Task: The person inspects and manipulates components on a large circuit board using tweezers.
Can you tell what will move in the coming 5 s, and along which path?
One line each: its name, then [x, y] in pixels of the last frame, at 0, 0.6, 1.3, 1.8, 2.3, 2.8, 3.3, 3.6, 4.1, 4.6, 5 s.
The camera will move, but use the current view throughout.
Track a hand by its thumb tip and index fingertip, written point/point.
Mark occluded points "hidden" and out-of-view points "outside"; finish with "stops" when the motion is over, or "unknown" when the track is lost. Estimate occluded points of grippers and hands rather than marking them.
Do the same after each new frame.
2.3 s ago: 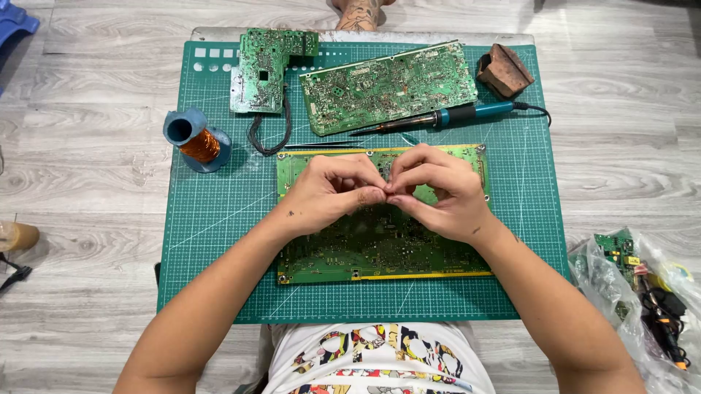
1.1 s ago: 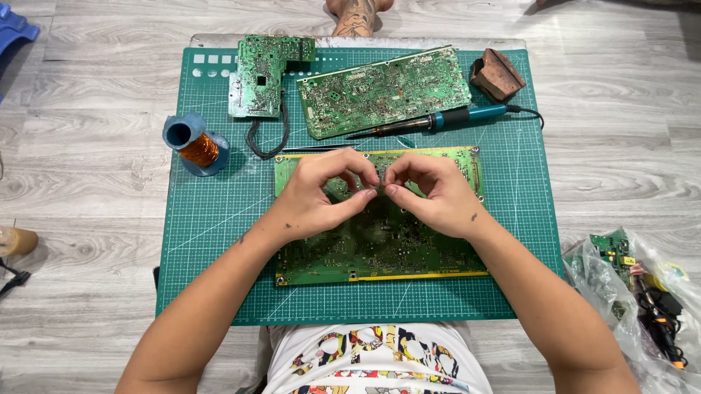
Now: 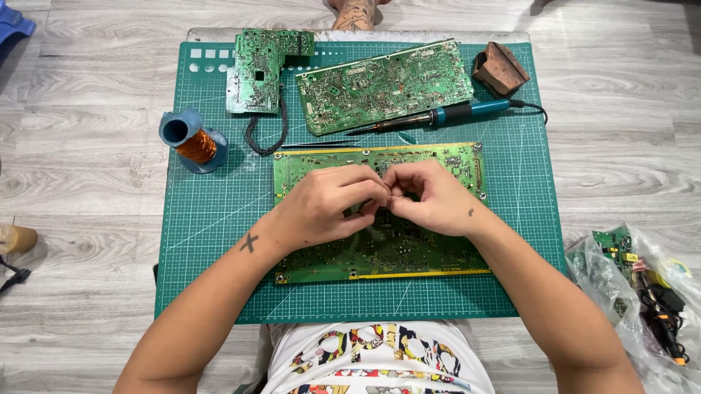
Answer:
large green circuit board with yellow edges: [380, 217] [380, 217] [380, 217] [380, 217] [389, 213] [441, 190] [410, 245] [391, 244] [389, 236] [388, 235] [386, 214]
left hand: [374, 212]/[381, 199] [374, 218]/[379, 205] [372, 230]/[373, 216] [196, 220]/[200, 205] [203, 227]/[202, 215] [268, 224]/[263, 216] [276, 255]/[308, 231] [274, 262]/[301, 231] [284, 251]/[298, 224] [281, 247]/[296, 222] [279, 208]/[305, 182]
right hand: [390, 205]/[385, 203] [388, 209]/[385, 208] [387, 216]/[383, 214] [498, 195]/[507, 185] [489, 217]/[486, 186] [566, 216]/[583, 175] [548, 224]/[539, 192] [503, 229]/[505, 202] [499, 224]/[489, 204] [490, 256]/[497, 210] [454, 285]/[468, 215]

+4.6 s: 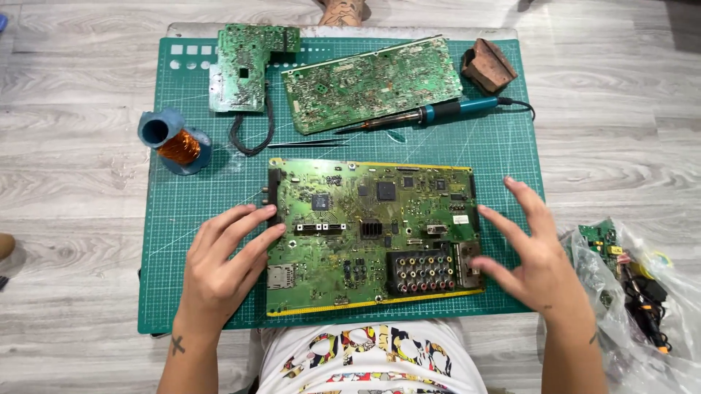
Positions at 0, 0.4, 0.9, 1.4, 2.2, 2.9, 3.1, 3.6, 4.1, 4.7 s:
large green circuit board with yellow edges: [375, 235] [370, 215] [333, 210] [318, 209] [320, 219] [312, 232] [319, 246] [348, 219] [372, 145] [383, 172]
left hand: [265, 251]/[280, 225] [260, 213]/[286, 185] [223, 208]/[258, 179] [208, 213]/[221, 187] [238, 227]/[222, 202] [216, 250]/[218, 229] [223, 266]/[227, 258] [239, 200]/[228, 188] [249, 98]/[223, 95] [274, 133]/[255, 147]
right hand: [476, 253]/[483, 208] [441, 284]/[454, 213] [404, 278]/[405, 225] [425, 273]/[429, 215] [364, 210]/[356, 141] [431, 249]/[419, 229] [436, 254]/[424, 204] [476, 245]/[472, 197] [511, 168]/[491, 146] [514, 156]/[495, 142]

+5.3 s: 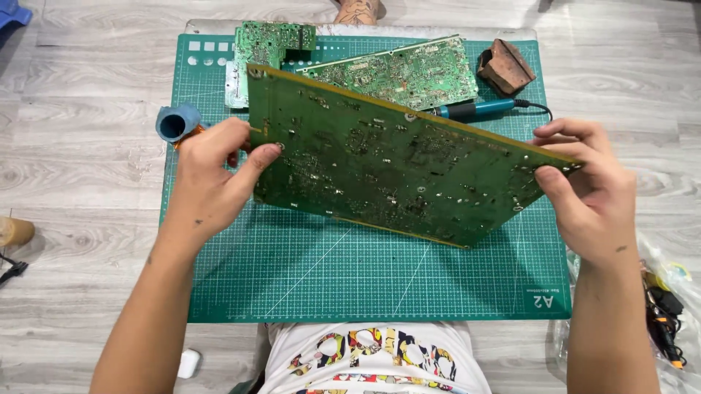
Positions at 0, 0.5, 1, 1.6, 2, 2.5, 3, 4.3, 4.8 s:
large green circuit board with yellow edges: [400, 164] [379, 224] [373, 221] [377, 221] [377, 221] [377, 221] [377, 219] [375, 227] [375, 228]
left hand: [272, 152]/[248, 151] [255, 228]/[270, 205] [266, 233]/[275, 212] [242, 227]/[247, 210] [236, 239]/[239, 212] unknown
right hand: [541, 169]/[538, 156] [519, 252]/[514, 239] [483, 283]/[472, 254] [494, 293]/[490, 262] [485, 233]/[486, 192] [473, 211]/[472, 168] [473, 206]/[474, 165] [474, 203]/[471, 173] [474, 203]/[470, 173]

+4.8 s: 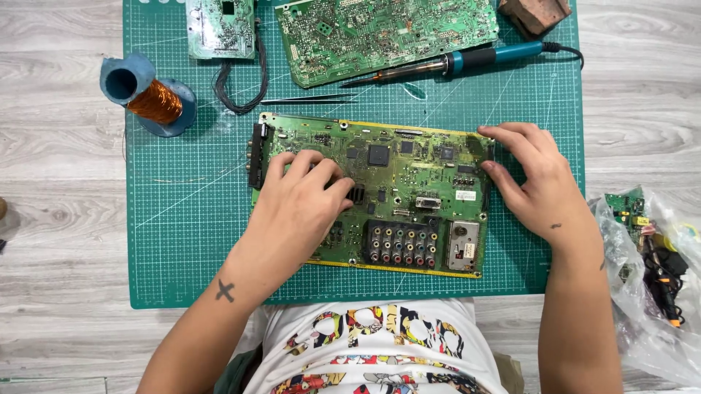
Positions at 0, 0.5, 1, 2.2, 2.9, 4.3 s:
large green circuit board with yellow edges: [370, 194] [369, 194] [368, 194] [382, 175] [321, 185] [339, 175]
left hand: [347, 205]/[347, 187] [345, 198]/[346, 183] [355, 202]/[358, 184] [341, 189]/[332, 177] [316, 200]/[314, 186] [337, 196]/[312, 163]
right hand: [485, 166]/[483, 130] [484, 166]/[481, 134] [482, 165]/[480, 135] [543, 264]/[561, 235] [364, 360]/[346, 378] [419, 377]/[442, 376]

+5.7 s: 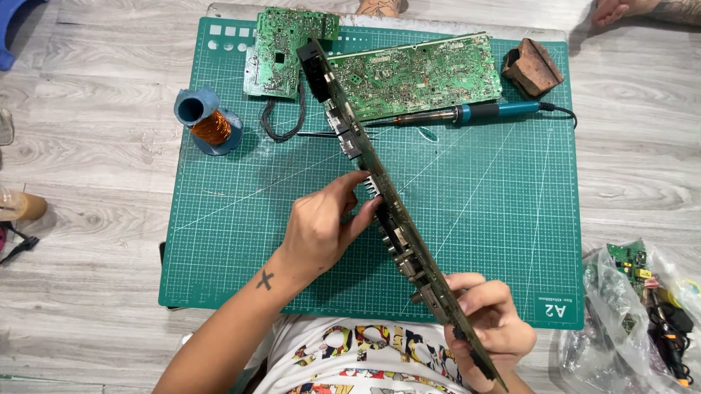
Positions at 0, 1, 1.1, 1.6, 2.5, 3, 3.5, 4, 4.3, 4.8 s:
large green circuit board with yellow edges: [386, 208] [350, 209] [349, 210] [382, 208] [421, 186] [416, 193] [419, 247] [420, 247] [426, 228] [424, 221]
left hand: [376, 203]/[363, 174] [349, 236]/[362, 220] [349, 235]/[359, 219] [368, 192]/[356, 169] [382, 202]/[371, 170] [386, 210]/[375, 182] [396, 256]/[375, 240] [394, 258]/[375, 241] [388, 251]/[389, 228] [386, 244]/[384, 221]
right hand: [455, 344]/[479, 337] [386, 377]/[371, 386] [383, 374]/[369, 385] [450, 345]/[470, 344] [536, 282]/[539, 254] [548, 254]/[530, 224] [615, 370]/[640, 367] [629, 368]/[632, 365] [601, 315]/[588, 268] [586, 285]/[562, 243]

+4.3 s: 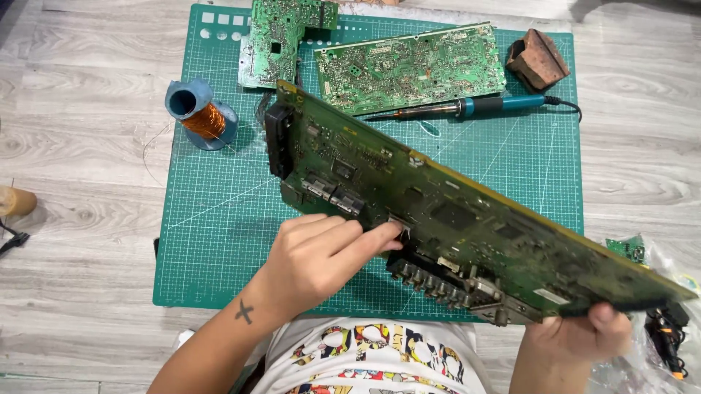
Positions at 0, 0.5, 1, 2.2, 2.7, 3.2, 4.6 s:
large green circuit board with yellow edges: [427, 224] [425, 217] [432, 214] [419, 218] [429, 200] [426, 188] [429, 196]
left hand: [389, 250]/[391, 227] [387, 243]/[385, 219] [380, 228]/[379, 208] [383, 221]/[380, 211] [318, 178]/[310, 179] [315, 169]/[300, 122] [353, 195]/[352, 147]
right hand: [600, 310]/[590, 263] [586, 281]/[564, 239] [585, 268]/[567, 240] [576, 287]/[562, 274] [564, 236]/[561, 209] [546, 217]/[548, 190] [549, 236]/[546, 208]

